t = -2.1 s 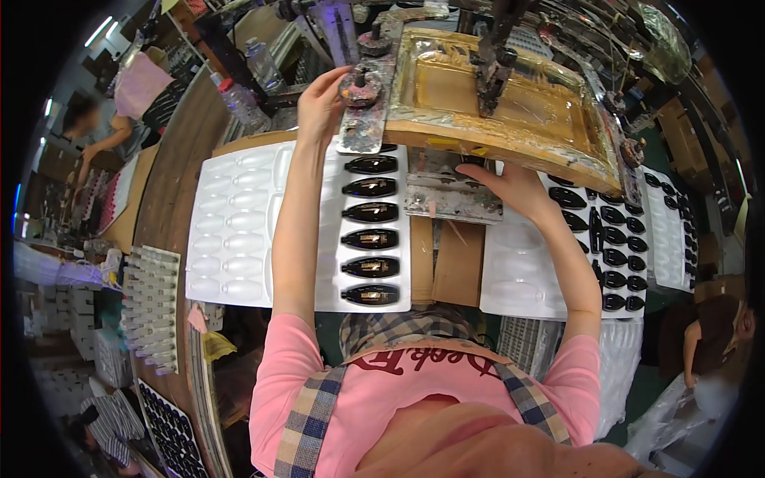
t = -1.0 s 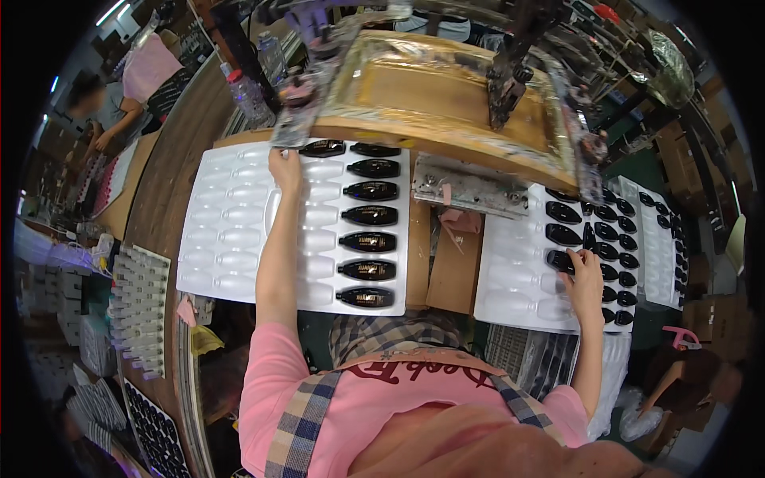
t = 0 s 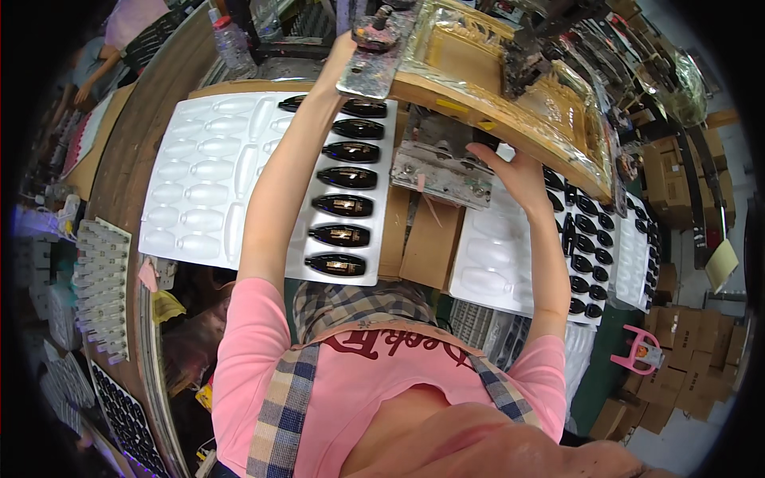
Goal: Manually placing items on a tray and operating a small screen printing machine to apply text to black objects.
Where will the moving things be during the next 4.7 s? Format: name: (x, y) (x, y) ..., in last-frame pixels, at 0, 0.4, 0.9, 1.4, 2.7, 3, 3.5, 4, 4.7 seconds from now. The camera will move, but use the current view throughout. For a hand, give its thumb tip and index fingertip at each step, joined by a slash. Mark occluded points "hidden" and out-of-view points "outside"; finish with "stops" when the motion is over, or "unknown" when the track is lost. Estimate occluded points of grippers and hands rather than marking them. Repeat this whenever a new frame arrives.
black oval bottle: (359, 123) (289, 123) (294, 122) stops
black oval bottle: (480, 141) (468, 137) hidden hidden (287, 143) (293, 146) (289, 146) stops
black oval bottle: (548, 206) (548, 206) (548, 206) (550, 222) (454, 129) (454, 129) (454, 129) (454, 129) (279, 164)
black oval bottle: (548, 189) (548, 189) (548, 189) (548, 189) (537, 193) (535, 194) (558, 198) (504, 149) hidden
left hand: (386, 35)/(393, 23) (263, 111)/(257, 104) (266, 113)/(263, 109) (270, 116)/(267, 108) (259, 132)/(263, 125) (265, 142)/(267, 137) (338, 90)/(339, 80) (414, 71)/(412, 64) (253, 152)/(252, 158)
right hand: (472, 152)/(490, 123) (506, 165)/(520, 140) (533, 221)/(548, 205) (549, 233)/(559, 212) (506, 157)/(512, 144) (529, 194)/(546, 177) (548, 204)/(565, 192) (493, 158)/(505, 140) (535, 167)/(545, 153)

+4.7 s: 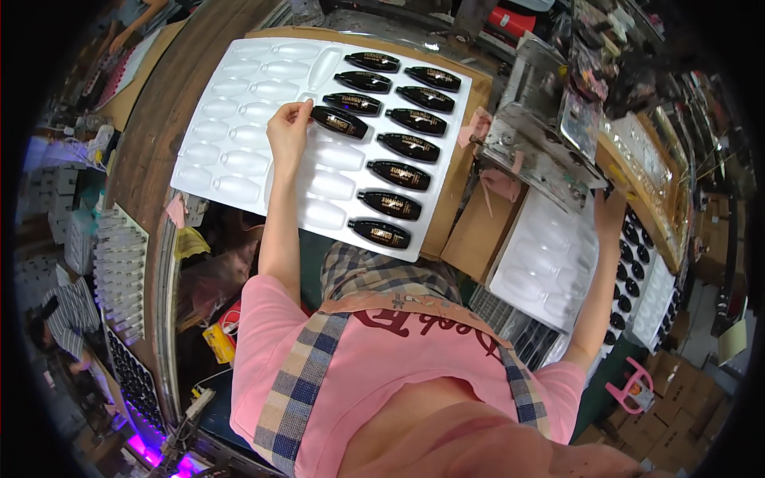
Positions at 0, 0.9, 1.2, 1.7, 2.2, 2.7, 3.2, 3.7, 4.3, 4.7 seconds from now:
black oval bottle: hidden (534, 140) (472, 136) (328, 146) (322, 156) stops
black oval bottle: hidden (604, 208) (563, 156) (552, 147) (542, 139) (532, 132) (338, 145) (323, 177) stops
black oval bottle: hidden hidden hidden (599, 174) (607, 189) (594, 181) hidden hidden (533, 127) (467, 146)
black oval bottle: hidden hidden hidden hidden hidden hidden hidden (617, 202) (608, 198) (566, 148)
left hand: (311, 102)/(309, 107) (505, 78)/(515, 59) (499, 39)/(502, 31) (298, 123)/(299, 125) (311, 121)/(299, 124) (513, 59)/(518, 47) (312, 108)/(315, 107) (294, 159)/(292, 165) (447, 83)/(448, 72) (504, 53)/(506, 48)
right hand: (601, 185)/(613, 175) (593, 213)/(611, 193) (554, 165)/(571, 141) (602, 175)/(610, 167) (599, 183)/(615, 176) (583, 184)/(597, 167) (596, 178)/(603, 162) (611, 205)/(623, 194) (612, 207)/(614, 195) (557, 158)/(569, 147)

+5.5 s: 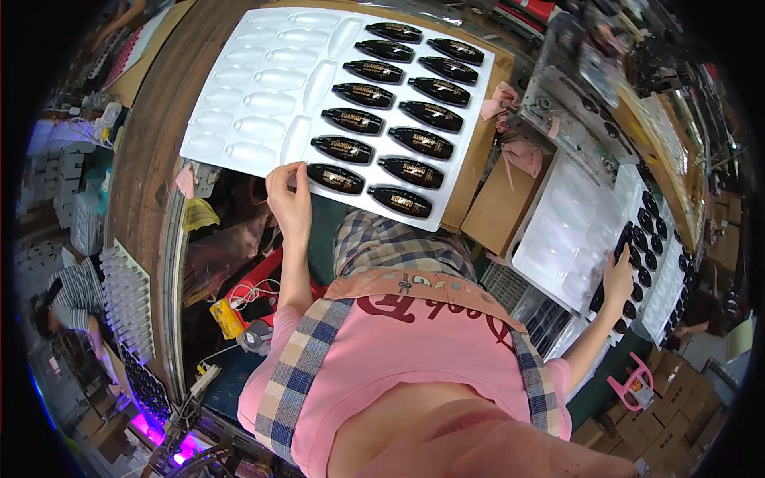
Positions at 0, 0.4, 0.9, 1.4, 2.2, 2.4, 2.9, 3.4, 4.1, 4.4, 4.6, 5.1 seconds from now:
black oval bottle: hidden hidden (560, 109) (368, 15) (346, 30) (356, 25) stops
black oval bottle: (623, 241) (627, 244) (621, 159) (571, 111) (571, 111) (571, 111) (571, 111) (387, 25) (314, 66) (320, 75) stops
black oval bottle: (599, 295) (599, 295) hidden hidden (605, 289) (621, 284) (624, 169) (575, 114) stops
black oval bottle: hidden hidden hidden (611, 315) (611, 315) (611, 315) (611, 315) (611, 315) (611, 315) (608, 312) (609, 315) (636, 193)
left hand: (301, 166)/(298, 163) (369, 89)/(369, 78) (551, 45)/(548, 41) (334, 2)/(334, 2) (337, 45)/(323, 50) (358, 33)/(344, 30) (546, 35)/(545, 32) (342, 18)/(344, 15) (285, 76)/(287, 84) (299, 89)/(295, 104) (305, 87)/(299, 95) (545, 40)/(550, 29)
right hand: (612, 254)/(629, 245) (622, 249)/(638, 245) (607, 168)/(617, 152) (570, 144)/(588, 125) (598, 295)/(617, 289) (616, 287)/(632, 280) (603, 181)/(622, 160) (559, 144)/(577, 124) (605, 300)/(617, 306) (604, 303)/(613, 309) (611, 306)/(614, 307) (618, 198)/(633, 183)

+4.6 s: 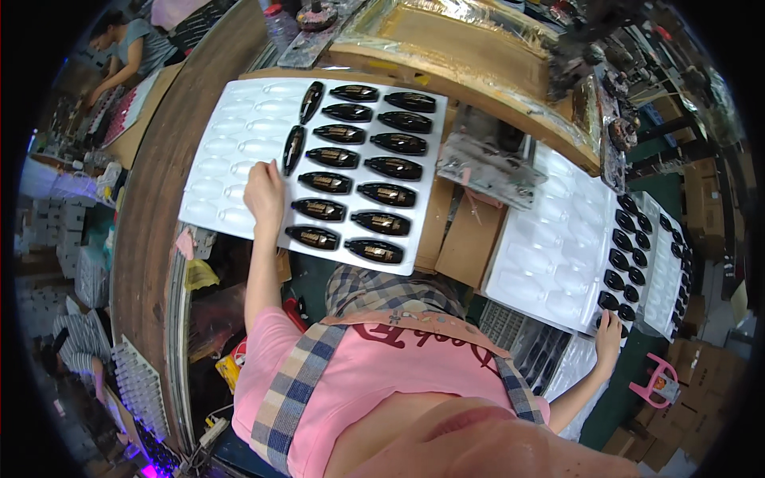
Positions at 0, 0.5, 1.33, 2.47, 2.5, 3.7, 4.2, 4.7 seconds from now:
black oval bottle: (508, 138) (508, 138) (262, 199) (270, 211) stops
black oval bottle: (604, 320) (589, 194) hidden (510, 138) (510, 138) (272, 80) (261, 88) (261, 88)
black oval bottle: (608, 300) (608, 300) hidden (619, 271) (623, 262) hidden hidden (511, 132)
black oval bottle: (613, 280) (613, 280) (613, 280) (613, 280) (613, 280) (613, 280) (625, 281) (545, 147)
left hand: (277, 161)/(273, 169) (479, 70)/(482, 58) (238, 216)/(237, 211) (459, 89)/(464, 73) (466, 87)/(470, 72) (256, 68)/(251, 86) (318, 55)/(317, 45) (452, 45)/(459, 38)
right hand: (607, 311)/(612, 311) (578, 205)/(593, 184) (584, 204)/(599, 182) (618, 280)/(627, 269) (616, 270)/(627, 256) (613, 269)/(634, 270) (626, 278)/(632, 269) (538, 158)/(551, 140)

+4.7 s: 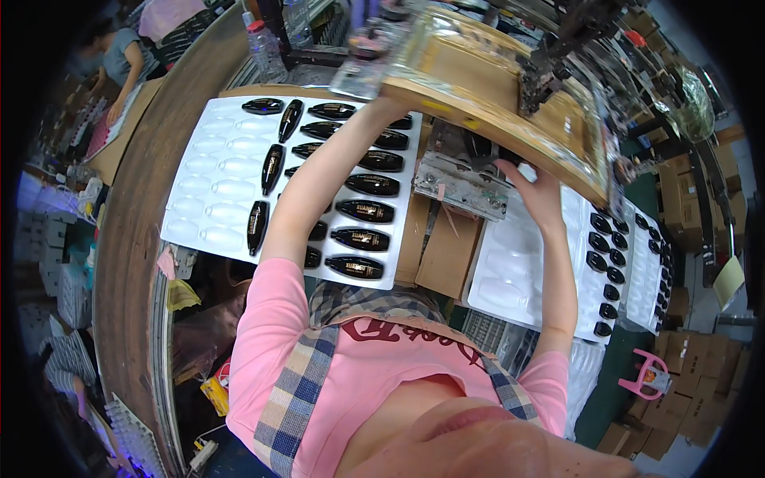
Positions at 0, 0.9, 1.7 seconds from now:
black oval bottle: (478, 146) (254, 127) (253, 125)
black oval bottle: (509, 155) hidden (475, 139)
black oval bottle: (596, 262) (596, 260) (531, 166)
left hand: (425, 73)/(431, 67) (237, 118)/(226, 129) (448, 71)/(452, 68)
right hand: (503, 166)/(514, 149) (587, 256)/(607, 256) (522, 179)/(536, 159)

